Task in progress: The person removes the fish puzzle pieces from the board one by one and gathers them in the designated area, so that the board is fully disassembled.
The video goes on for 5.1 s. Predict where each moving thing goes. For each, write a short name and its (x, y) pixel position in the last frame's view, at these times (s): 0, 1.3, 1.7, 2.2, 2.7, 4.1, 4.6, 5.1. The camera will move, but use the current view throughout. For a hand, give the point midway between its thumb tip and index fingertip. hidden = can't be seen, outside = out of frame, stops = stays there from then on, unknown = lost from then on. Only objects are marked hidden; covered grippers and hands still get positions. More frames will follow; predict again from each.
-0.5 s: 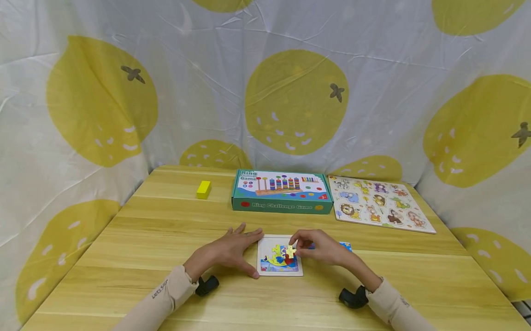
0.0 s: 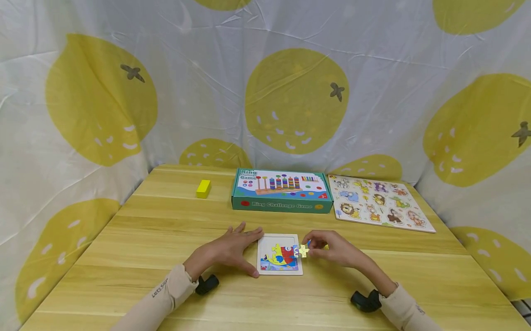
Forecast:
yellow fish-eye puzzle piece: (300, 251) (316, 259) stops
right hand: (300, 251) (316, 260) (316, 260) (316, 260) (312, 255) (275, 249) stops

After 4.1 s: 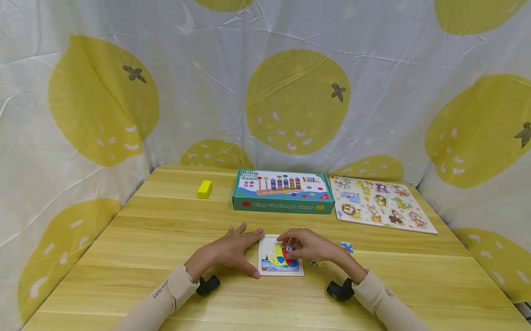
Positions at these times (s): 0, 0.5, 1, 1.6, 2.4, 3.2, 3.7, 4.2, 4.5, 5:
yellow puzzle piece with blue fin: (279, 255) (279, 255) (279, 255) (280, 256) (280, 254) (279, 253) (280, 253) (288, 255) (294, 255) (305, 256)
right hand: (276, 250) (275, 251) (275, 251) (276, 251) (276, 249) (275, 248) (276, 247) (284, 250) (291, 251) (301, 252)

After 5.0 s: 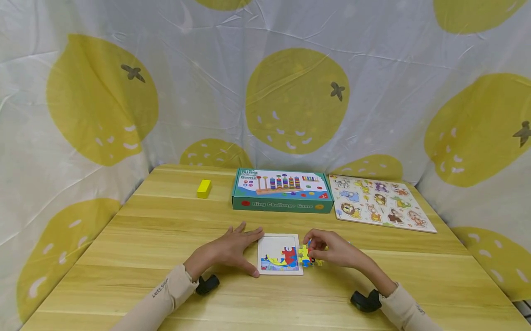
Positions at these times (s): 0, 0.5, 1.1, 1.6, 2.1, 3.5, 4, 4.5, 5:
yellow puzzle piece with blue fin: (304, 256) (316, 257) (330, 257) (334, 261) (333, 260) (331, 260) (332, 266) stops
right hand: (300, 251) (312, 253) (327, 253) (331, 256) (330, 257) (329, 257) (325, 251) (313, 247) (299, 247)

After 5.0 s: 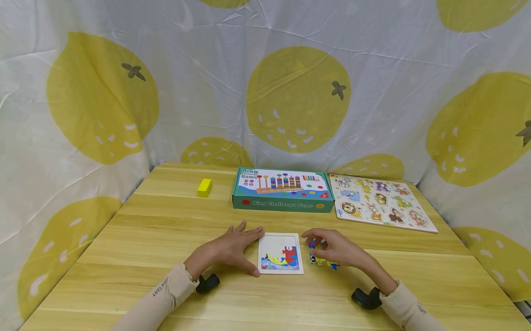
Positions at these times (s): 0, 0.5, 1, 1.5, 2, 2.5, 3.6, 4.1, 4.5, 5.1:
red fish-tail puzzle piece: (290, 252) (290, 252) (290, 252) (290, 252) (290, 252) (290, 252) (296, 251) (306, 250) (314, 251) (327, 254)
right hand: (300, 247) (289, 247) (285, 248) (283, 253) (284, 254) (283, 254) (290, 253) (302, 253) (311, 254) (322, 255)

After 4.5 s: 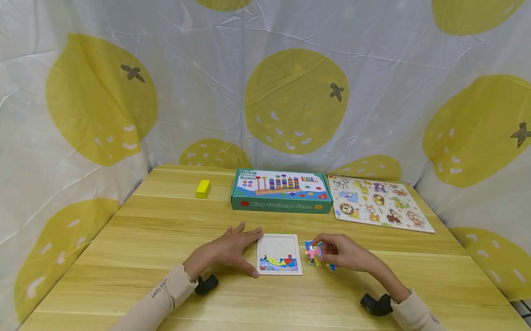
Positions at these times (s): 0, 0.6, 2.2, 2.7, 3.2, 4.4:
red fish-tail puzzle piece: (313, 251) (325, 254) (348, 262) stops
right hand: (309, 254) (321, 256) (344, 266) (344, 264) (340, 260) (304, 248)

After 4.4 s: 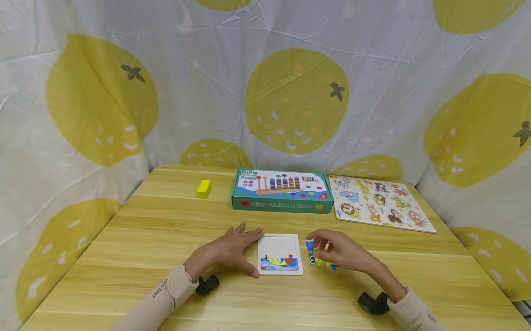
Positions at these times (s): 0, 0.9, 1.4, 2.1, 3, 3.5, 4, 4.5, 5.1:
right hand: (305, 248) (277, 254) (270, 256) (265, 262) (266, 261) (264, 261) (262, 261) (263, 261) (270, 260)

